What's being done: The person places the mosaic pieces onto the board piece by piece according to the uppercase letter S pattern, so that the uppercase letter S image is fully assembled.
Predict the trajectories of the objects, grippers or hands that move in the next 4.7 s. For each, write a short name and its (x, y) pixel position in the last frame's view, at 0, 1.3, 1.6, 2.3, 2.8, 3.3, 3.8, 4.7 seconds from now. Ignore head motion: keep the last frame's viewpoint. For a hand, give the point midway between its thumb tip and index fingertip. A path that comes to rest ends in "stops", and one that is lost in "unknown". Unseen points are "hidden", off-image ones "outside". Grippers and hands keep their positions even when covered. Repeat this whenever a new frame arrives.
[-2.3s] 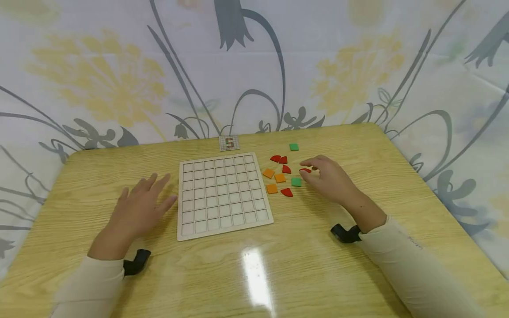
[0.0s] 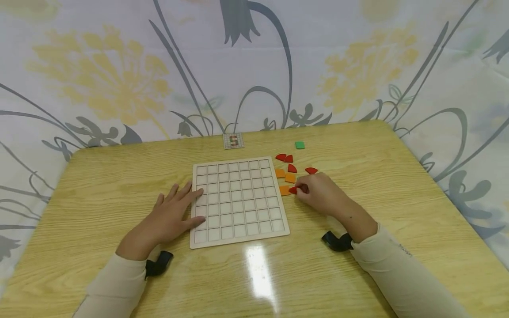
red quarter-circle tile: (293, 190) (265, 164) (258, 156) (251, 146) (249, 153) (247, 166) (246, 173) (246, 174)
right hand: (298, 193) (267, 162) (261, 154) (252, 145) (250, 151) (247, 164) (246, 171) (246, 174)

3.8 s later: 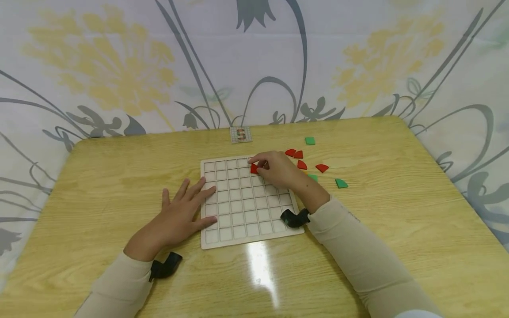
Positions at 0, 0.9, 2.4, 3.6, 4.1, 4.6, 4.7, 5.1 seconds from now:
right hand: (254, 167) (254, 170) (273, 157) (307, 142) (308, 146) (307, 150) stops

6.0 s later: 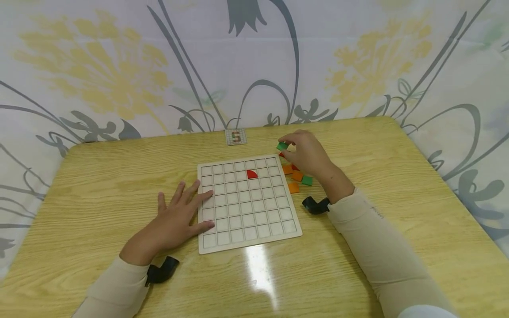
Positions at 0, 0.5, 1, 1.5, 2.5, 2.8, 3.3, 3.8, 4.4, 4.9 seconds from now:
green square tile: (282, 147) (268, 149) (253, 148) (242, 155) (240, 175) stops
right hand: (282, 147) (268, 151) (253, 152) (243, 160) (241, 175) (241, 175) (241, 176) (241, 176) (258, 154) (290, 139)

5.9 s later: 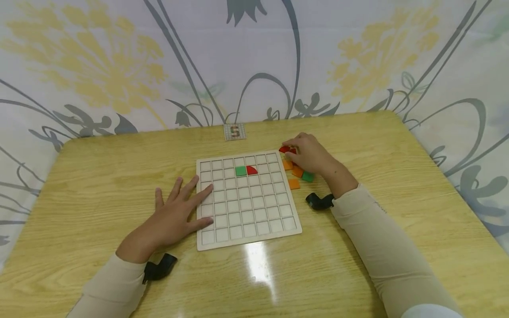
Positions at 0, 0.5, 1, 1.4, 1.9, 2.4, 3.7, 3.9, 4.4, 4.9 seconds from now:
red quarter-circle tile: (284, 149) (285, 152) (286, 154) (286, 154) (286, 155) (276, 151) (233, 156) (231, 162) (230, 171) (229, 173)
right hand: (285, 150) (286, 154) (288, 157) (288, 157) (287, 158) (276, 154) (235, 160) (232, 166) (230, 174) (229, 175)

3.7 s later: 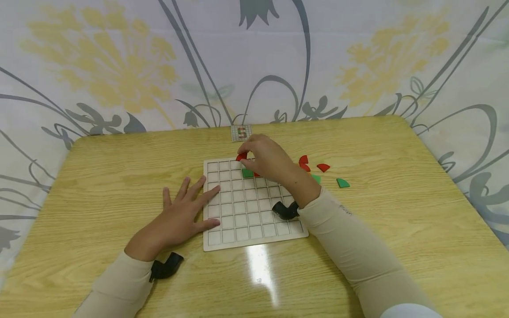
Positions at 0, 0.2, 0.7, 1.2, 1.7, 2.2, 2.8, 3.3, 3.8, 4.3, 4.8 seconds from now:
red quarter-circle tile: (241, 157) (238, 163) (237, 172) stops
right hand: (242, 162) (239, 167) (237, 175) (236, 176) (236, 176) (255, 164) (293, 159) (299, 165) (297, 169) stops

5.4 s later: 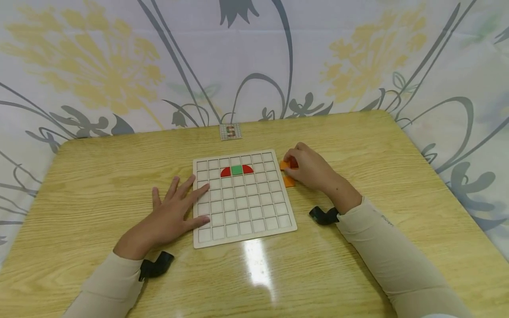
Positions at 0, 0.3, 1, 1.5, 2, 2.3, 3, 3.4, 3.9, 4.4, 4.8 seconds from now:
orange square tile: (284, 165) (273, 159) (234, 163) (228, 178) stops
right hand: (286, 166) (273, 162) (236, 167) (230, 180) (231, 184) (231, 184) (228, 183) (228, 183) (240, 168) (275, 153) (287, 149)

